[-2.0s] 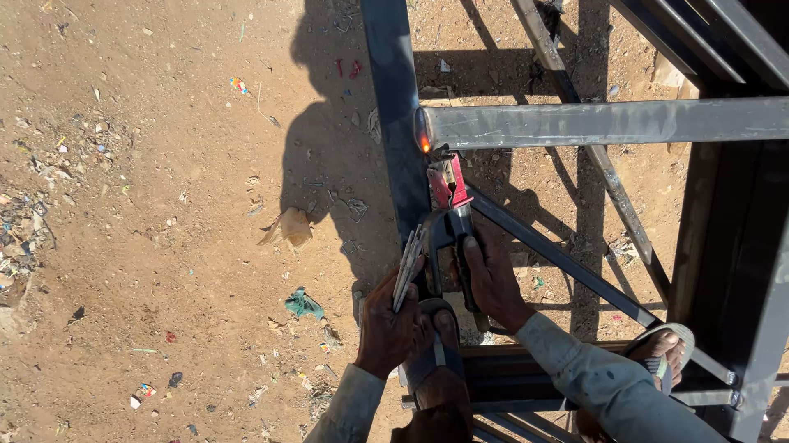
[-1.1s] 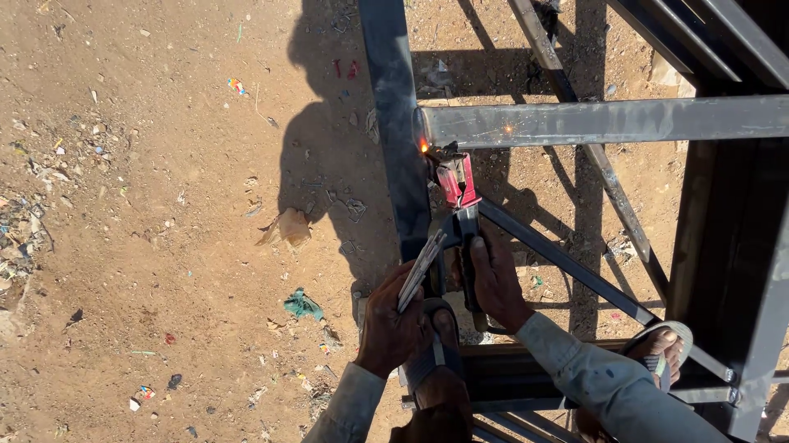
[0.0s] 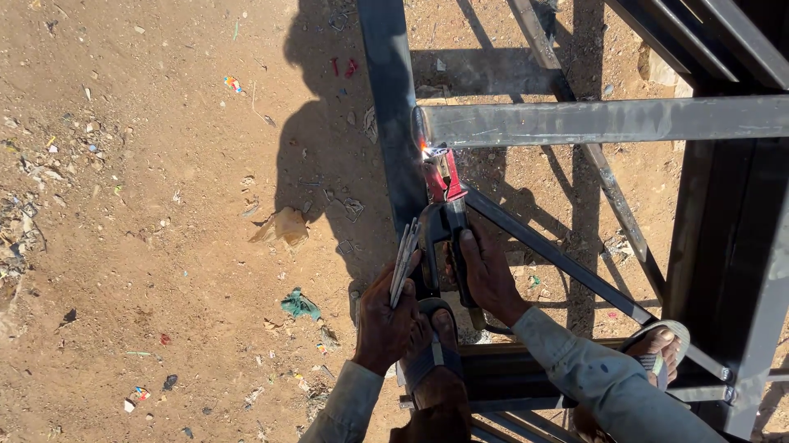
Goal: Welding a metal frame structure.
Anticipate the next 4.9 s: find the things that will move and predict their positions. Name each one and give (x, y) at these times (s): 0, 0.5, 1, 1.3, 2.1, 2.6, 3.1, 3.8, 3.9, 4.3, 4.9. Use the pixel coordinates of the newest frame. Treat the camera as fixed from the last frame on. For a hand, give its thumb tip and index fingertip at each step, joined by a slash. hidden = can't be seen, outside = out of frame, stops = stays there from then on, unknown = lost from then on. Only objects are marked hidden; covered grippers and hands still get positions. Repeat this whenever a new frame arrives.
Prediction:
red and black electrode holder: (448, 206) (568, 160) outside outside outside outside outside outside outside outside outside
bundle of welding rods: (403, 263) (305, 171) (321, 153) (298, 206) (641, 261) (737, 250) (744, 168) (721, 178) (723, 178) (730, 184) outside
single welding rod: hidden hidden hidden hidden hidden hidden outside (775, 205) (773, 203) (740, 206) (688, 194)
left hand: (411, 281)/(418, 255) (344, 207)/(353, 202) (339, 173)/(351, 158) (321, 229)/(324, 195) (655, 286)/(629, 300) (767, 257)/(744, 260) (707, 211)/(675, 215) (688, 228)/(647, 234) (692, 227)/(650, 236) (695, 225)/(643, 229) outside/(748, 119)
right hand: (464, 233)/(449, 229) (548, 228)/(561, 179) outside outside outside outside outside outside outside/(786, 266) outside/(779, 266) (764, 321)/(764, 297)

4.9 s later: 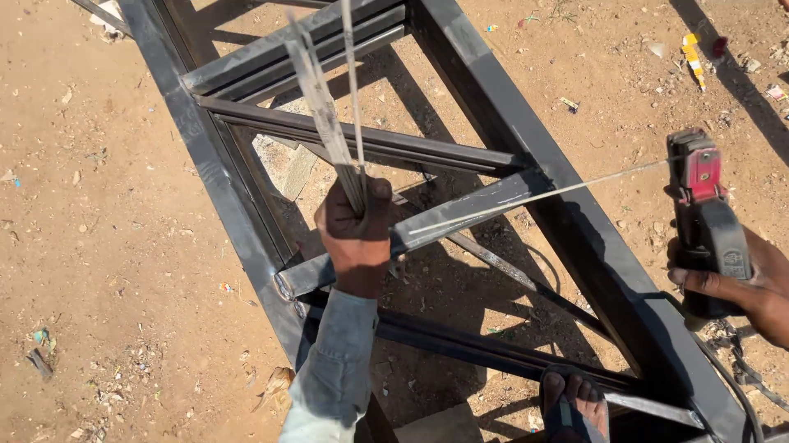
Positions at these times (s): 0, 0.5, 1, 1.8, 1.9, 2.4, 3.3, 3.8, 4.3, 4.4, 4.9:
red and black electrode holder: (705, 215) (705, 238) (705, 254) (641, 236) (643, 254) (683, 279) (707, 275) (674, 267) (661, 261) stops
bundle of welding rods: (337, 141) (387, 178) (363, 195) (425, 143) (423, 138) (437, 136) (674, 317) (675, 301) (661, 283) stops
single welding rod: (542, 196) (567, 180) (586, 167) (499, 185) (498, 192) (574, 200) (638, 167) (592, 184) (583, 184) stops
left hand: (379, 177)/(379, 186) (405, 192)/(405, 202) (384, 211)/(394, 204) (444, 182)/(442, 178) (449, 179)/(445, 181) (462, 181)/(466, 180) (608, 321)/(627, 293) (623, 335)/(627, 298) (618, 326)/(619, 296) stops

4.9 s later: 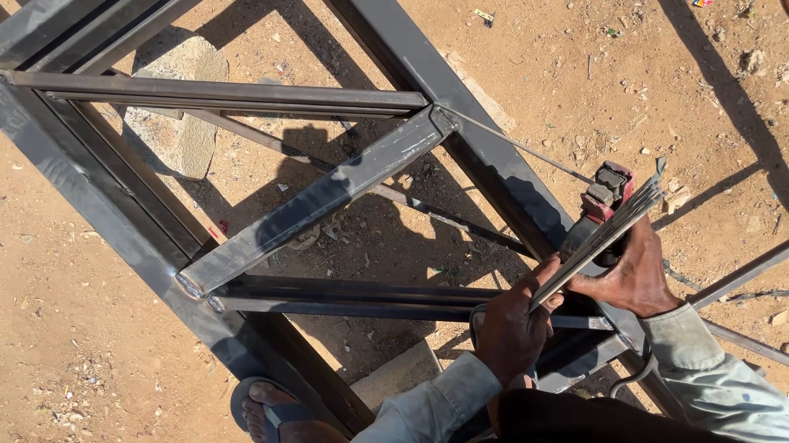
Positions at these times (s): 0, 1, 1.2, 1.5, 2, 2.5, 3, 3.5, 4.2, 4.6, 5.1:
red and black electrode holder: (599, 217) (663, 181) (666, 195) (617, 205) stops
bundle of welding rods: (594, 244) (601, 229) (605, 241) (592, 238) stops
single welding rod: (515, 144) (566, 100) (564, 115) (520, 133) (521, 132) (521, 134) stops
right hand: (564, 272)/(607, 200) (593, 248)/(635, 197) (587, 261)/(637, 193) (566, 265)/(610, 192) (567, 268)/(610, 194) (567, 267)/(611, 202) (567, 267)/(608, 197) (569, 269)/(610, 201) (568, 270)/(608, 196) stops

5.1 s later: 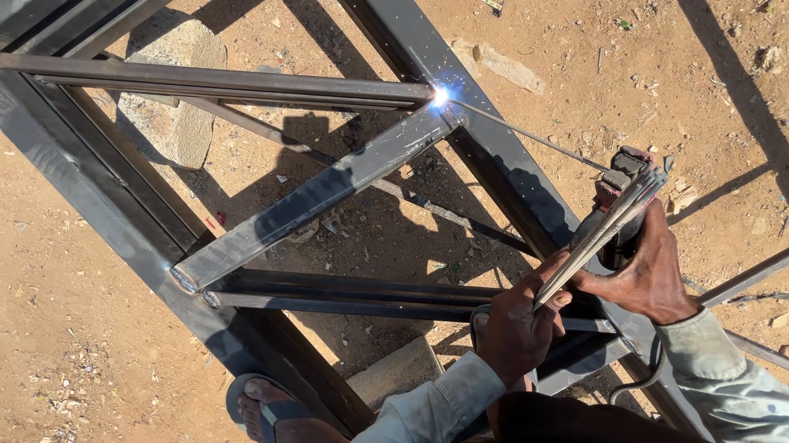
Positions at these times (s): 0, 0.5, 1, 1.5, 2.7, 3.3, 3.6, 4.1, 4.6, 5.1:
bundle of welding rods: (598, 239) (598, 239) (598, 239) (597, 237) (592, 235) (591, 236) (603, 244) (583, 234) stops

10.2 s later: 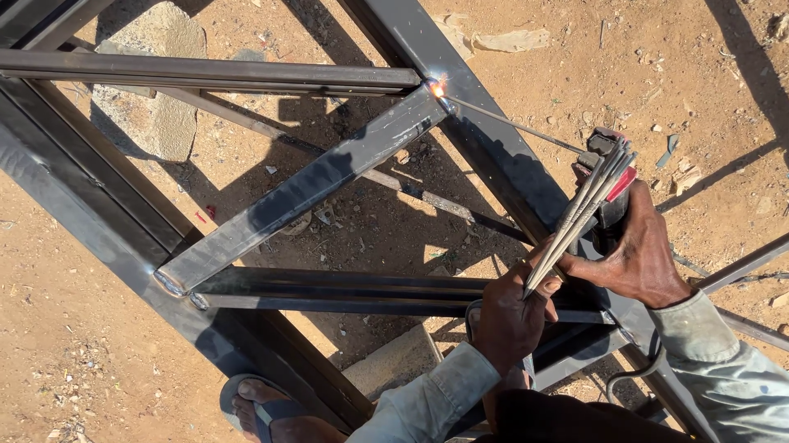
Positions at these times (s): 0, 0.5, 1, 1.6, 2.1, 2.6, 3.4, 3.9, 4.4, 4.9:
left hand: (558, 280)/(555, 240) (558, 280)/(556, 244) (557, 278)/(553, 240) (554, 277)/(554, 244) (555, 278)/(555, 247) (556, 278)/(552, 241) (552, 277)/(550, 245) (554, 277)/(551, 243) (553, 278)/(553, 277) (554, 278)/(554, 262)

